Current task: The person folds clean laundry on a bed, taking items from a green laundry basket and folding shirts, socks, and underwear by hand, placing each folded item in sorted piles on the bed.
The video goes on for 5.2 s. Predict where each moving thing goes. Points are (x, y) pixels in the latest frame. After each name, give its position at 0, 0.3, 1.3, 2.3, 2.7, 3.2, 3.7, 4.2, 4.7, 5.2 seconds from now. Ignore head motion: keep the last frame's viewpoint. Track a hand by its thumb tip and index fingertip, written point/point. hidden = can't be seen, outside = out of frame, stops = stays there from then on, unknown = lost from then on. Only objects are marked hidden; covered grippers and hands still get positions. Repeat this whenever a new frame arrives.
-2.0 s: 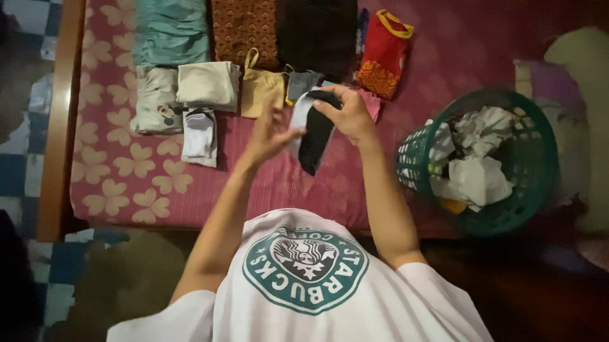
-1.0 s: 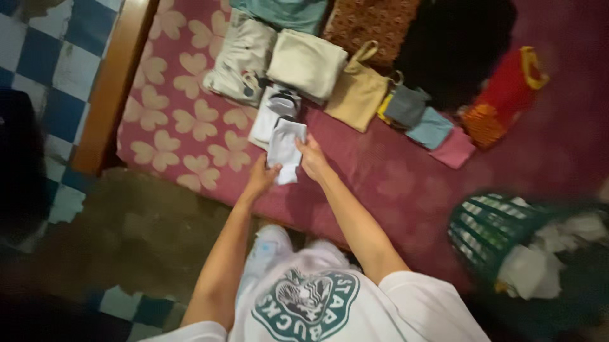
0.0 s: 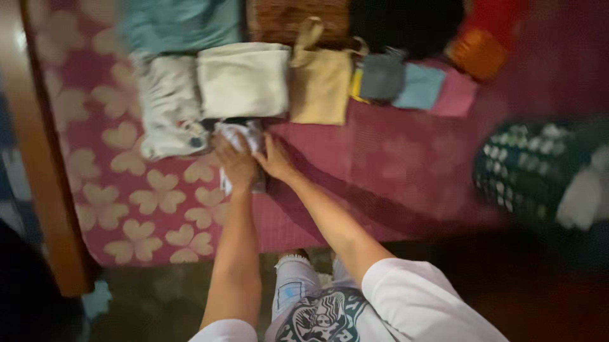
white socks with black soles: (239, 143) (226, 155) stops
white cartoon-print underwear: hidden hidden outside (486, 210) (430, 217) (433, 232) (404, 220) (409, 227) (448, 248) (397, 283)
plain white underwear: hidden hidden hidden (599, 298) (427, 267) outside stops
left hand: (256, 149)/(234, 131) (281, 185)/(243, 165) (544, 235)/(552, 225) (473, 216)/(465, 201) (385, 211)/(352, 174) (419, 232)/(413, 219) (409, 205)/(416, 192) (367, 197)/(383, 187) (411, 250)/(429, 218) (453, 280)/(438, 252)
right hand: (255, 154)/(267, 132) (312, 181)/(317, 169) (583, 146)/outside (492, 218)/(493, 207) (441, 216)/(439, 205) (479, 220)/(476, 211) (423, 229)/(441, 206) (486, 213)/(455, 204) (532, 231)/(473, 207) (474, 263)/(417, 228)

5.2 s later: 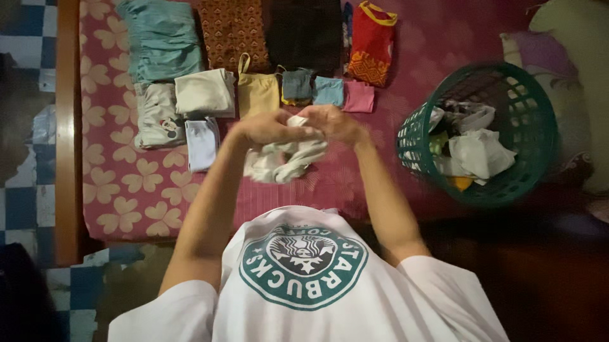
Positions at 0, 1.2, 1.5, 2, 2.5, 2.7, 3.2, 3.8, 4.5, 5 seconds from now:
white cartoon-print underwear: (285, 154) (289, 117) (290, 108) (308, 100) (310, 101) (269, 107) (294, 92) (305, 112) (314, 132) (325, 156)
left hand: (308, 134)/(308, 133) (262, 109)/(264, 96) (266, 107)/(269, 89) (296, 122)/(304, 114) (280, 120)/(285, 110) (253, 97)/(270, 93) (284, 117)/(271, 99) (261, 103)/(256, 100) (274, 139)/(277, 135) (297, 136)/(296, 135)
right hand: (309, 113)/(294, 122) (321, 116)/(323, 95) (310, 96)/(311, 94) (346, 81)/(319, 69) (356, 86)/(342, 76) (342, 119)/(333, 117) (341, 111)/(341, 102) (355, 114)/(358, 108) (361, 143)/(363, 140) (362, 147)/(360, 143)

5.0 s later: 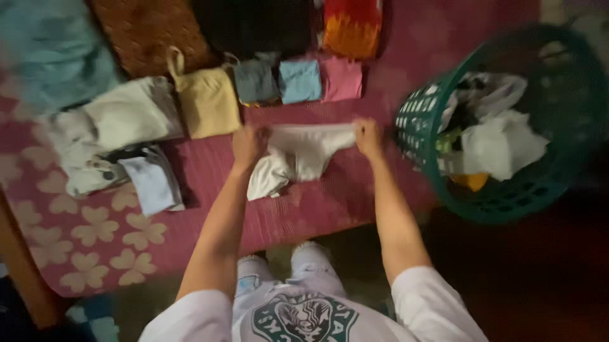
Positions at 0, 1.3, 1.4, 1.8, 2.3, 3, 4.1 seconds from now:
white cartoon-print underwear: (309, 147) (304, 163) (313, 160) (304, 171) (296, 154) (269, 114) (260, 75)
left hand: (268, 131)/(266, 128) (316, 168)/(319, 158) (315, 164)/(313, 161) (311, 157)/(319, 161) (283, 157)/(290, 154) (262, 108)/(251, 90) (258, 167)/(237, 151)
right hand: (355, 124)/(352, 120) (336, 180)/(340, 174) (331, 175)/(335, 170) (314, 164)/(319, 140) (314, 139)/(324, 134) (278, 107)/(278, 98) (282, 173)/(286, 175)

